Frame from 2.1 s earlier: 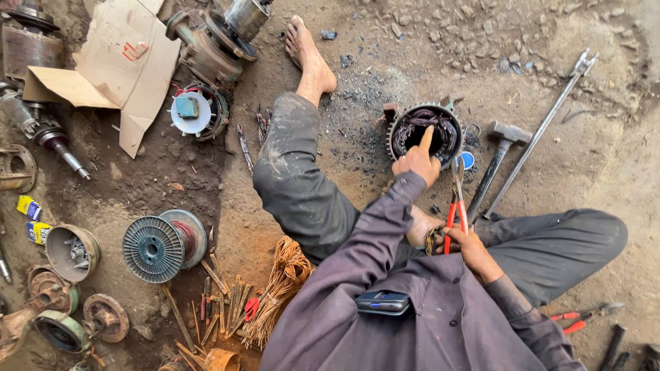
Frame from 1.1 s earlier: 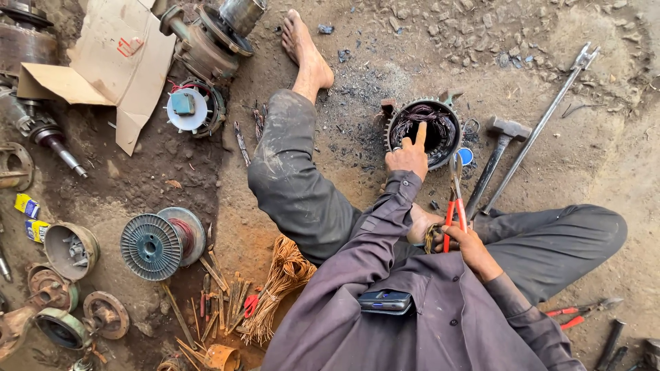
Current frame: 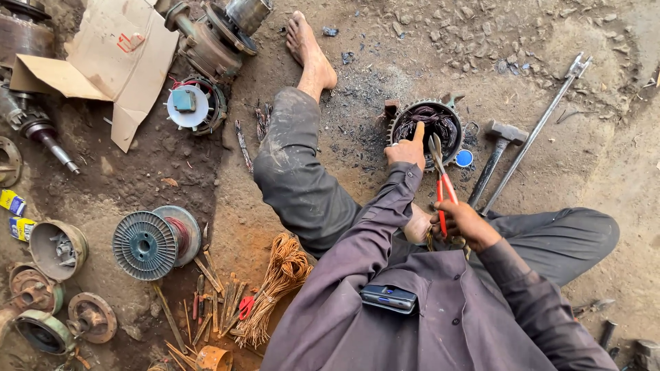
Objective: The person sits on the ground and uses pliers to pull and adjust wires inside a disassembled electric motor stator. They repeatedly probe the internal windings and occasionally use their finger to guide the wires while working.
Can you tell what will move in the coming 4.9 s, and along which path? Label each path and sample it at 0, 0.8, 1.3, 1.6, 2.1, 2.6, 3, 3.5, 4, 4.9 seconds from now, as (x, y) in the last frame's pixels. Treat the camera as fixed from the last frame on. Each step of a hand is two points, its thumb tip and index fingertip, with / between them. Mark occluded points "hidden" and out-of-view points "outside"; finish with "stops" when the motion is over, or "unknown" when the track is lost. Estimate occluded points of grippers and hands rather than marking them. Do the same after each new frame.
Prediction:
red-handled cutting pliers: (442, 180) (437, 167) (430, 167) (444, 177) (461, 205) (459, 205) (460, 203) (461, 206) (462, 208) (447, 207)
left hand: (416, 147)/(420, 116) (419, 149)/(421, 122) (411, 142)/(409, 136) (427, 147)/(409, 130) (439, 131)/(420, 117) (441, 139)/(428, 119) (455, 153)/(431, 119) (429, 134)/(426, 121) (418, 129)/(416, 124) (426, 131)/(420, 115)
right hand: (441, 204)/(433, 210) (430, 182)/(428, 191) (422, 181)/(420, 189) (439, 194)/(433, 199) (452, 224)/(446, 231) (451, 226)/(443, 228) (451, 224)/(443, 228) (452, 225)/(443, 228) (453, 228)/(445, 228) (438, 230)/(437, 228)

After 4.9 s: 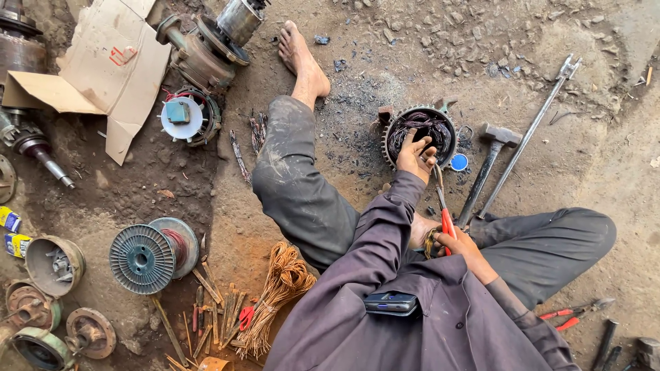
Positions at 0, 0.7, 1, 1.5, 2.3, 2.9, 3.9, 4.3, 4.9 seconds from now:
red-handled cutting pliers: (444, 210) (444, 212) (444, 212) (444, 213) (443, 218) (443, 209) (431, 171) (423, 170) (425, 170)
left hand: (421, 136)/(414, 119) (416, 123)/(416, 122) (416, 124)/(416, 123) (417, 127)/(419, 126) (412, 126)/(420, 136) (417, 129)/(421, 139) (430, 161)/(415, 160) (429, 162)/(408, 162) (432, 163)/(414, 164)
right hand: (436, 234)/(435, 232) (438, 236)/(437, 234) (439, 237)/(437, 236) (437, 237)/(436, 236) (436, 241)/(435, 240) (438, 233)/(438, 230) (433, 189)/(423, 199) (420, 173)/(404, 177) (416, 184)/(408, 189)

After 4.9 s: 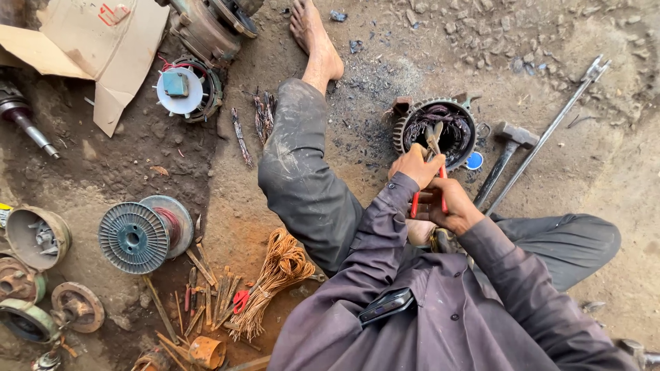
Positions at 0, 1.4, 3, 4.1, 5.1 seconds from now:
red-handled cutting pliers: (434, 165) (488, 213) (489, 206) (463, 177) (453, 176)
left hand: (443, 158)/(422, 157) (447, 137)/(432, 116) (508, 189)/(507, 182) (523, 211)/(508, 200) (510, 209)/(493, 197)
right hand: (425, 180)/(416, 184) (474, 239)/(465, 228) (472, 225)/(493, 211) (476, 217)/(491, 193) (463, 215)/(479, 187)

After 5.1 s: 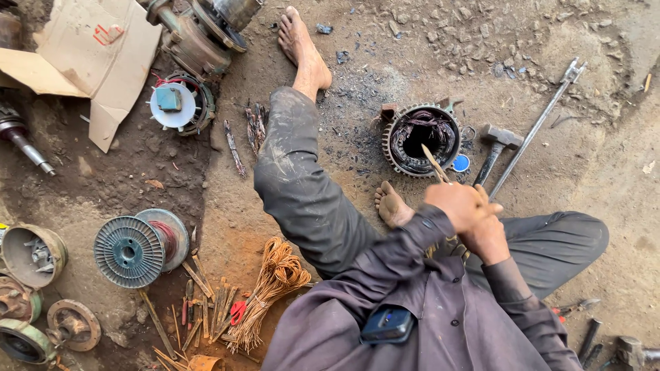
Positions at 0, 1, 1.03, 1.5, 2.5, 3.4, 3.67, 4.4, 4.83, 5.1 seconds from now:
red-handled cutting pliers: (443, 178) (447, 182) (447, 182) (445, 176) (460, 177) (468, 182) (470, 183) (470, 176) (439, 170) (436, 168)
left hand: (498, 209)/(482, 197) (423, 147)/(422, 122) (422, 148)/(421, 121) (418, 145)/(419, 119) (457, 154)/(483, 193) (459, 168)/(482, 203) (463, 172)/(481, 206) (452, 155)/(444, 183) (430, 150)/(422, 148) (436, 153)/(424, 147)
right hand: (456, 217)/(470, 189) (447, 210)/(444, 196) (447, 210)/(444, 196) (444, 203)/(438, 199) (485, 215)/(437, 204) (493, 221)/(444, 209) (496, 222)/(448, 211) (477, 210)/(448, 198) (443, 197)/(432, 192) (435, 195)/(428, 181)

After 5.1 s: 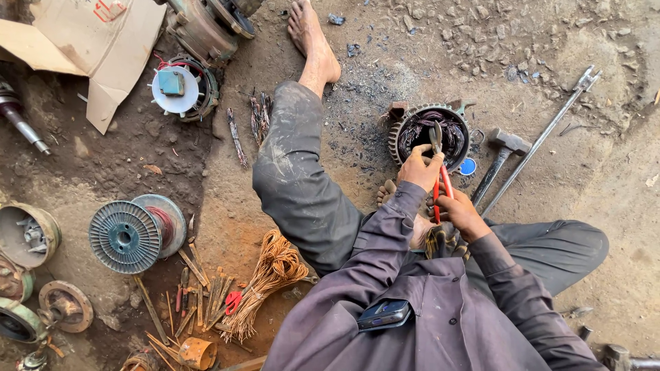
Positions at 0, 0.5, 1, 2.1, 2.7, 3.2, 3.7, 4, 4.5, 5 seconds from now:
red-handled cutting pliers: (440, 169) (442, 175) (444, 173) (445, 182) (442, 178) (440, 179) (440, 176) (448, 171) (467, 169) (452, 199)
left hand: (442, 154)/(429, 148) (445, 160)/(429, 153) (446, 161)/(430, 151) (441, 159)/(431, 142) (453, 165)/(432, 144) (451, 161)/(436, 141) (452, 152)/(437, 136) (454, 148)/(443, 133) (458, 140)/(450, 131) (434, 151)/(429, 121)
right hand: (437, 197)/(431, 182) (441, 206)/(438, 190) (443, 207)/(441, 189) (444, 213)/(438, 197) (443, 211)/(429, 204) (440, 205)/(427, 198) (437, 187)/(424, 195) (451, 179)/(431, 184) (469, 179)/(471, 189) (449, 234)/(456, 212)

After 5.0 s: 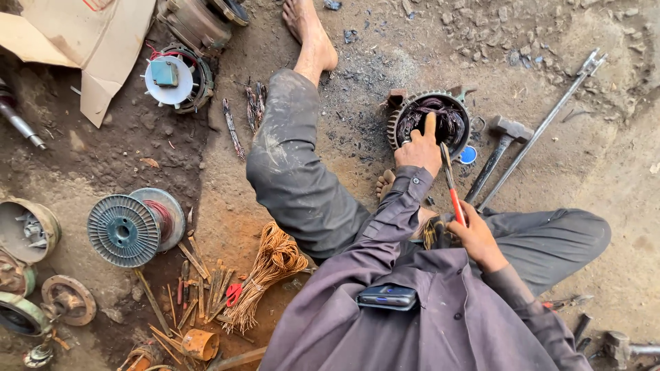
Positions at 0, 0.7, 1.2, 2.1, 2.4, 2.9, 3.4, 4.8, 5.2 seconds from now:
red-handled cutting pliers: (453, 189) (454, 199) (443, 174) (438, 161) (432, 160) (444, 162) (465, 132) (446, 161) (439, 160)
left hand: (434, 140)/(429, 109) (418, 134)/(429, 103) (438, 145)/(428, 139) (448, 145)/(435, 150) (438, 141)/(421, 144) (453, 141)/(433, 147) (449, 119)/(468, 135) (453, 143)/(429, 150) (447, 145)/(427, 152)
right hand: (449, 224)/(456, 202) (449, 234)/(453, 210) (440, 207)/(436, 193) (437, 177)/(428, 182) (426, 166)/(407, 170) (442, 170)/(435, 181) (483, 144)/(497, 148) (446, 171)/(436, 181) (437, 168)/(427, 183)

